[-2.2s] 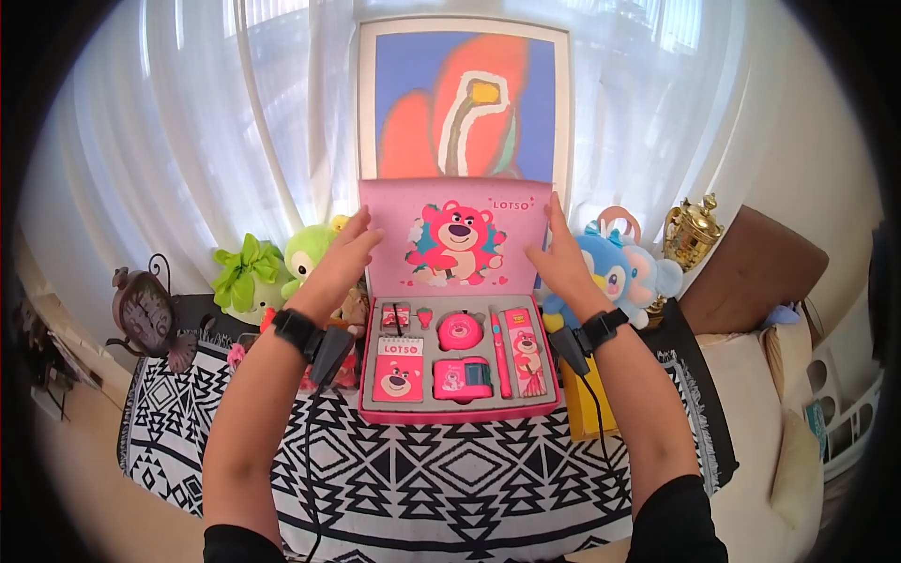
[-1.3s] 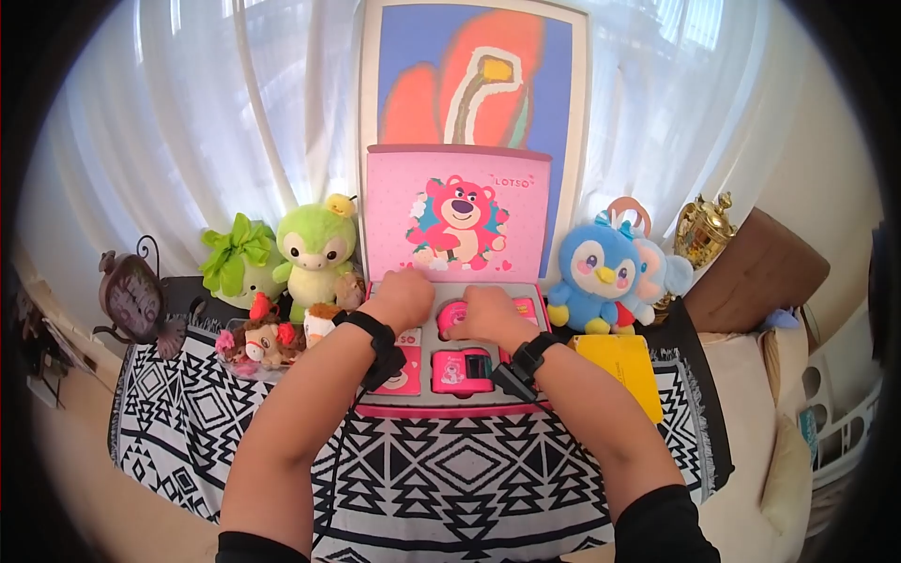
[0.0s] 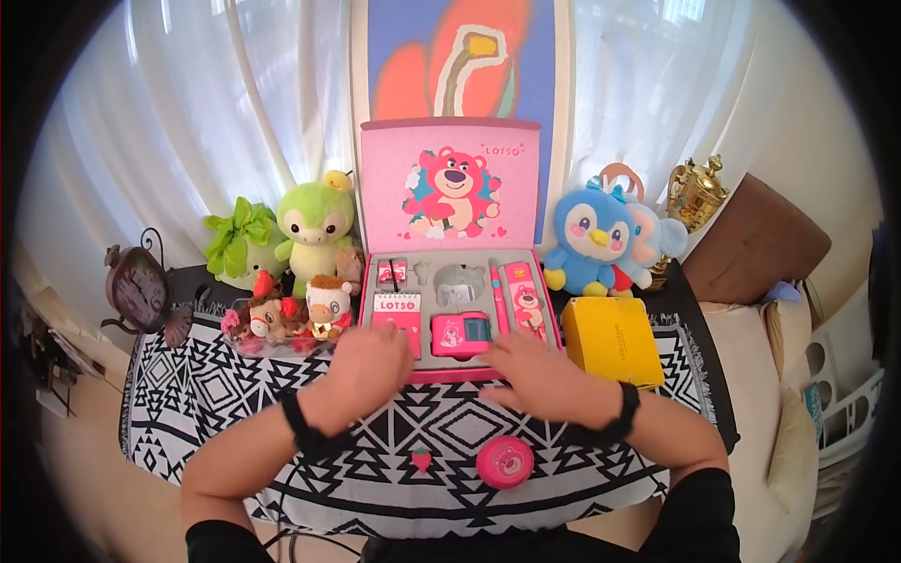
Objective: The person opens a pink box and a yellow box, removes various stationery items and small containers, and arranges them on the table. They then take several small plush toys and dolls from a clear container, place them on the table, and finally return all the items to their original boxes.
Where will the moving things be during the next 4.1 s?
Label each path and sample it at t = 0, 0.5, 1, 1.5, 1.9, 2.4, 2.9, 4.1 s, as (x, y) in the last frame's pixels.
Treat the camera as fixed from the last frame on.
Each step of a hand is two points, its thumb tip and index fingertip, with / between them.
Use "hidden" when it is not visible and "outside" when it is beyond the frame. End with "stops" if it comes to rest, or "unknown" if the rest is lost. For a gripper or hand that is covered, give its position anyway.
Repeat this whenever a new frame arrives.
round pink desk vacuum: (504, 462) (504, 462) (504, 462) (504, 462) (504, 462) (509, 461) (491, 469) (478, 474)
Lotso spiral notepad: (397, 321) (399, 333) (397, 368) (377, 474) stops
pink pencil sharpener: (460, 335) (455, 337) (456, 336) (455, 334) (466, 326) (563, 447) stops
thick pink pen: (500, 300) (500, 300) (500, 300) (500, 300) (500, 300) (500, 300) (500, 300) (505, 429)
left hand: (410, 358)/(394, 354) (413, 305)/(389, 297) (420, 313)/(380, 322) (408, 393)/(395, 367) (417, 380)/(415, 353) (497, 472)/(510, 425) (495, 495)/(512, 443) (481, 501)/(487, 445)
right hand: (487, 402)/(487, 360) (465, 357)/(467, 322) (467, 358)/(470, 324) (467, 357)/(467, 319) (475, 352)/(469, 302) (578, 465)/(572, 423) (515, 353)/(517, 330) (549, 466)/(536, 446)

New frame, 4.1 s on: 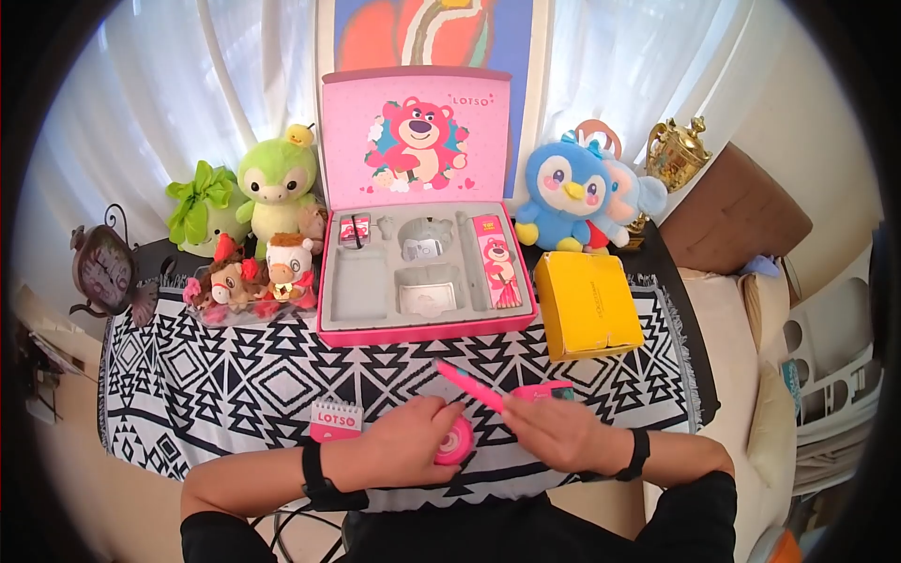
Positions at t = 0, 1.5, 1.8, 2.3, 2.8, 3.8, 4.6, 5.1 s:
thick pink pen: (476, 390) (484, 419) stops
Lotso pencil package: (497, 262) (478, 298) (483, 316) (447, 285) (379, 315) (451, 353) (434, 355) (434, 355)
bunch of pink pencils: (505, 291) (500, 330) (499, 331) (500, 328) (478, 349) (501, 377) stops
left hand: (455, 469)/(458, 408) (446, 314)/(468, 253) (467, 289)/(471, 282) (408, 258)/(415, 244) (330, 330)/(328, 308) (433, 379)/(419, 345) (571, 279)/(563, 255) (596, 264)/(581, 261)
right hand: (526, 430)/(511, 408) (490, 300)/(477, 282) (492, 343)/(478, 326) (497, 354)/(502, 361) (507, 377)/(517, 370) (556, 365)/(554, 350) (625, 361)/(629, 354) (643, 352)/(639, 342)

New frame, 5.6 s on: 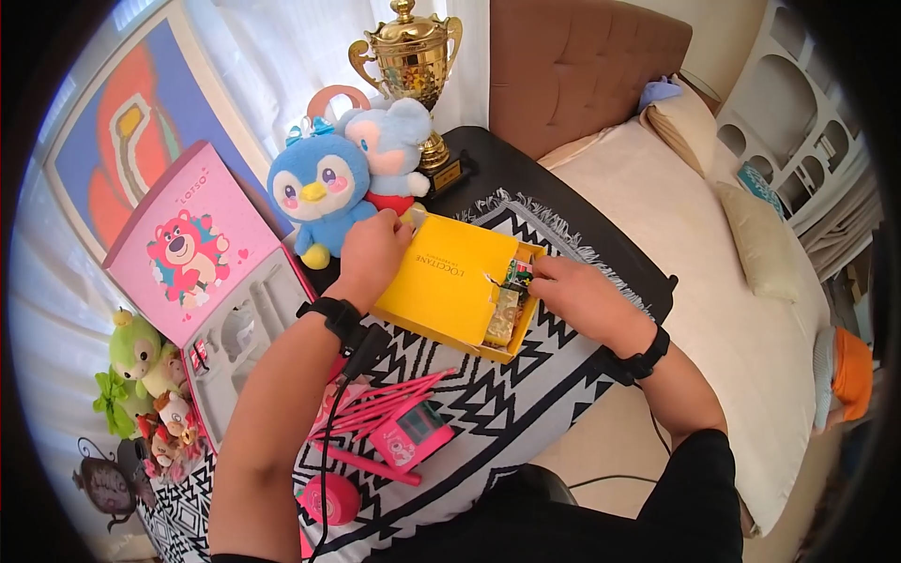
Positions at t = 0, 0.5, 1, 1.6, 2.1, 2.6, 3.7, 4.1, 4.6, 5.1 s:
yellow cardboard box: (453, 287) (451, 282) (452, 278) (459, 275) (486, 281) (473, 271) stops
small multicolored carton: (518, 276) (518, 276) (518, 276) (518, 276) (518, 276) (537, 254) (413, 327) stops
yellow patterned packet: (503, 318) (503, 318) (503, 318) (503, 318) (503, 318) (503, 318) (503, 299) (515, 290) (534, 275) (486, 371)
left hand: (408, 223)/(396, 232) (420, 227)/(408, 232) (424, 233)/(412, 222) (399, 222)/(398, 219) (436, 253)/(433, 231) (477, 329)/(480, 304) (384, 320)/(394, 305) (446, 327)/(460, 298) (441, 327)/(458, 297) (417, 356)/(428, 319)
right hand: (551, 299)/(542, 293) (534, 303)/(528, 293) (526, 303)/(523, 293) (554, 312)/(554, 303) (565, 300)/(568, 279) (544, 277)/(559, 250) (503, 309)/(514, 279) (533, 328)/(537, 287) (551, 320)/(553, 252) (503, 413)/(503, 360)

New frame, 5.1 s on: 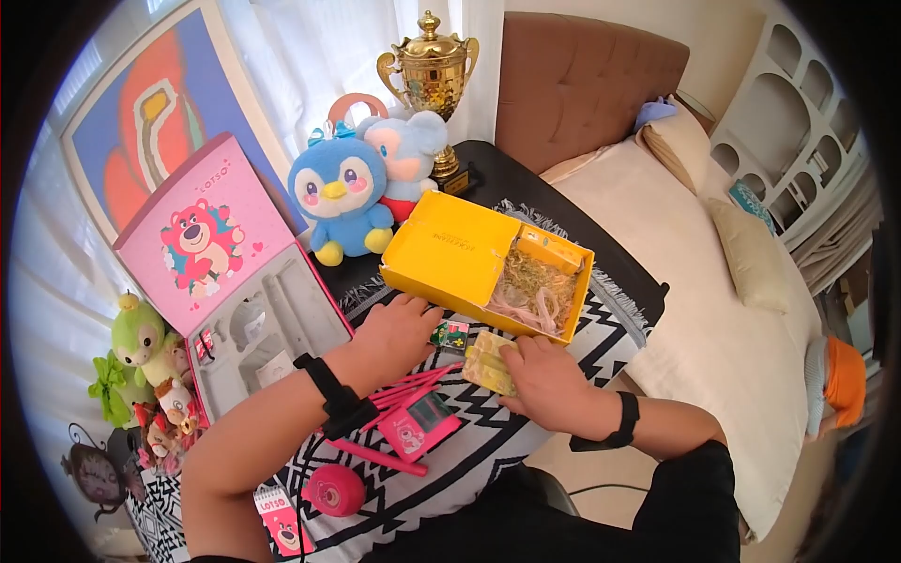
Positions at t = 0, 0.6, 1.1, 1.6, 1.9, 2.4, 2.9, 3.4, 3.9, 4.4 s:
yellow cardboard box: (486, 267) (484, 267) (488, 269) (504, 253) (495, 252) stops
small orange-yellow carton: (549, 249) (540, 242) (550, 233) (522, 309) (497, 321) (509, 325) (509, 325) (509, 325) (509, 325) hidden
left hand: (427, 349)/(439, 314) (455, 321)/(470, 294) (449, 306)/(444, 273) (454, 292)/(455, 275) (387, 314)/(392, 299) (301, 471)/(292, 453) (355, 512)/(318, 467) (318, 544)/(277, 521) (271, 513)/(261, 504) (206, 357)/(205, 346)
right hand: (508, 404)/(508, 354) (562, 266)/(560, 255) (570, 255)/(569, 239) (551, 335)/(546, 306) (529, 337)/(519, 319) (454, 446)/(418, 407) (445, 454)/(402, 417) (444, 459)/(401, 430) (397, 454)/(378, 429) (286, 408)/(282, 391)

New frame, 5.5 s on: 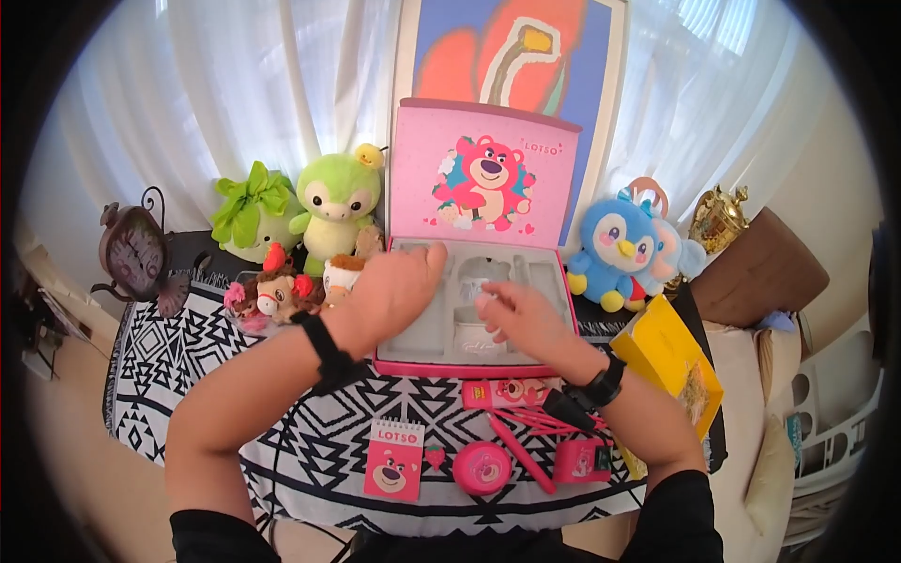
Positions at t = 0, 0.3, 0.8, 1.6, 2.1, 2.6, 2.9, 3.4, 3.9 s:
clear packet of eraser refills: (434, 310) (439, 330) (438, 377) (406, 410) (405, 420) (410, 418) (423, 427) stops
left hand: (416, 278)/(419, 262) (427, 368)/(437, 338) (400, 382)/(405, 358) (370, 439)/(348, 421) (377, 427)/(385, 411) (386, 426)/(390, 415) (386, 419)/(389, 407) (386, 411)/(386, 402) (387, 411)/(388, 400)
right hand: (475, 304)/(479, 307) (447, 321)/(432, 332) (445, 369)/(433, 364) (414, 412)/(393, 387) (436, 422)/(424, 416) (441, 449)/(447, 433) (423, 420)/(420, 414) (414, 411)/(406, 404) (418, 416)/(414, 409)

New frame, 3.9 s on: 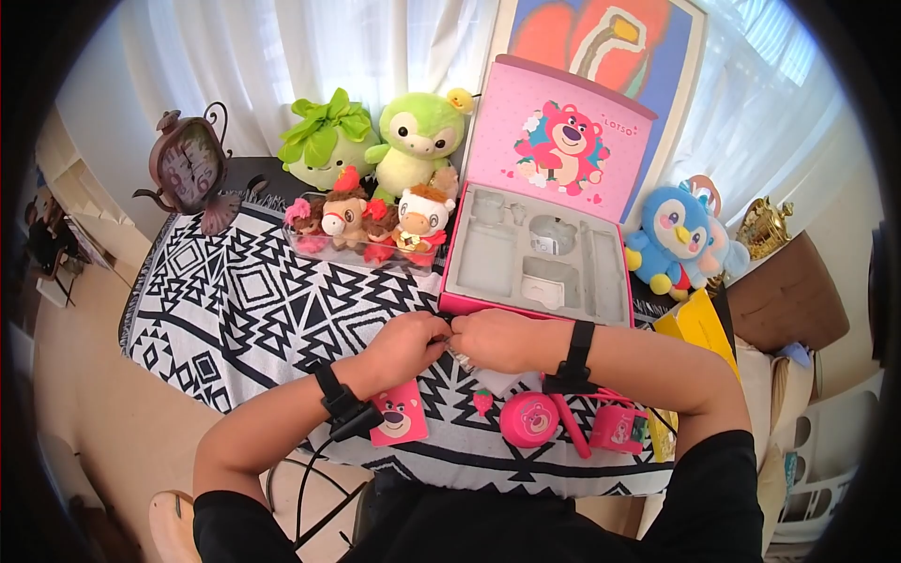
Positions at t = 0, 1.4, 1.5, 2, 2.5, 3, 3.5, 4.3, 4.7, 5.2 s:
clear packet of eraser refills: (480, 370) (478, 359) (478, 360) (475, 365) (474, 367) (474, 366) (475, 366) (463, 338) (481, 356) (481, 356)
left hand: (443, 348)/(445, 338) (440, 361)/(447, 353) (445, 357)/(450, 350) (442, 349)/(445, 343) (438, 350)/(444, 343) (438, 350)/(444, 344) (438, 349)/(443, 344) (434, 343)/(441, 334) (392, 330)/(396, 324) (376, 229)/(378, 207)
right hand: (473, 358)/(469, 351) (499, 355)/(496, 352) (492, 353)/(489, 351) (475, 344)/(469, 340) (473, 344)/(465, 336) (469, 348)/(465, 341) (474, 347)/(466, 341) (463, 393)/(451, 386) (535, 376)/(520, 360) (435, 235)/(433, 188)

